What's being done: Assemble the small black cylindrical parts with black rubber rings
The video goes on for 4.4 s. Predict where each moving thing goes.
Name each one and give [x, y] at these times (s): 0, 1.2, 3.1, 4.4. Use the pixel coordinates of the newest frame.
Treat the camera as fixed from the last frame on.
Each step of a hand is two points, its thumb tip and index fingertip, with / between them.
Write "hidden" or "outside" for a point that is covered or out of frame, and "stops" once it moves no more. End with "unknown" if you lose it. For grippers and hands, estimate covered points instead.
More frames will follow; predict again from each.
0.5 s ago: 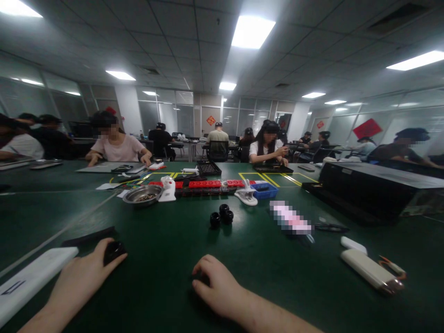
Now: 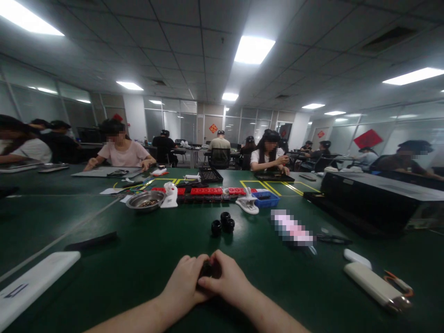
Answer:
black threaded cylindrical part: [205, 271] [203, 280] [71, 287] [68, 286]
black round cap part: [214, 269] [214, 256] [207, 269] [196, 273]
left hand: [207, 290]/[211, 266] [204, 291]/[207, 250] [102, 289]/[81, 265] [84, 324]/[114, 291]
right hand: [201, 288]/[208, 270] [215, 258]/[211, 251] [203, 277]/[207, 262] [190, 279]/[187, 266]

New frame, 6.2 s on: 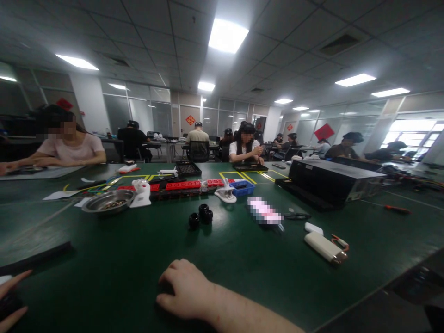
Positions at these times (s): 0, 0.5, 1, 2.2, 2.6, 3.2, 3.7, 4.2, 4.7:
black threaded cylindrical part: hidden hidden [98, 293] [182, 265] [180, 272] [183, 274] [179, 267] stops
right hand: [156, 303]/[159, 285] [156, 307]/[159, 288] [154, 310]/[160, 288] [193, 254]/[192, 250] [195, 250]/[192, 247] [186, 272]/[184, 256] [197, 258]/[196, 236] [195, 273]/[190, 243] [189, 270]/[190, 253]

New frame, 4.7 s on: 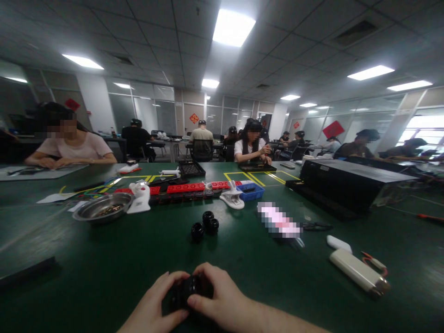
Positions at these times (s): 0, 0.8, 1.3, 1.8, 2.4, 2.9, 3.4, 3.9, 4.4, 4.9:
black threaded cylindrical part: [174, 299] [175, 302] [176, 303] [177, 296] [176, 297] [179, 284] [179, 286] [178, 291] stops
black round cap part: [194, 290] [192, 302] [194, 299] [195, 294] [191, 295] [211, 269] [210, 283] stops
left hand: [182, 309]/[189, 279] [186, 316]/[194, 281] [189, 318]/[195, 285] [190, 312]/[191, 286] [186, 309]/[192, 278] [185, 299]/[184, 276] [184, 301]/[182, 277] [180, 306]/[183, 282] stops
right hand: [190, 304]/[191, 279] [190, 324]/[181, 287] [182, 332]/[185, 285] [184, 330]/[194, 257] [188, 321]/[183, 279] [207, 278]/[210, 256] [204, 305]/[210, 277] [209, 312]/[209, 273] [207, 307]/[208, 272] [207, 303]/[208, 273]

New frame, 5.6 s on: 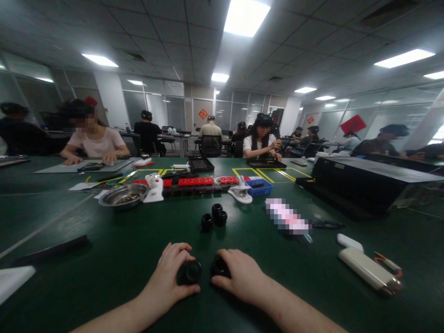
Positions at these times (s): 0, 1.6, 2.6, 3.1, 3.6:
black threaded cylindrical part: [191, 272] hidden hidden hidden [9, 318]
right hand: [214, 283]/[217, 260] [216, 286]/[217, 256] [216, 279]/[217, 260] [216, 282]/[217, 260] [223, 294]/[217, 246]

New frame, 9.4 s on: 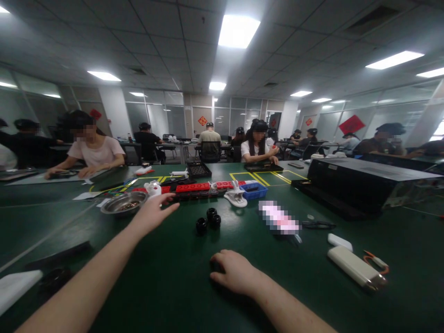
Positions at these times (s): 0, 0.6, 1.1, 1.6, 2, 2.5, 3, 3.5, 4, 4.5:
black cylindrical part with cap: [212, 215] [212, 215] [212, 218] [240, 223] [195, 298] [197, 287] [199, 289] [199, 289] [201, 282] [200, 294]
left hand: [178, 204]/[175, 196] [221, 233]/[216, 235] [242, 328]/[238, 316] [237, 320]/[230, 309] [202, 324]/[199, 289] [204, 312]/[203, 291] [199, 310]/[206, 282] [197, 308]/[205, 284] [197, 312]/[204, 286] [196, 316]/[201, 291]
right hand: [212, 277]/[212, 265] [230, 223]/[229, 221] [207, 203]/[209, 203] [237, 226]/[235, 219] [192, 330]/[199, 289] [200, 314]/[198, 256] [197, 311]/[193, 265] [197, 309]/[192, 266] [201, 285]/[202, 254] [222, 240]/[215, 251]

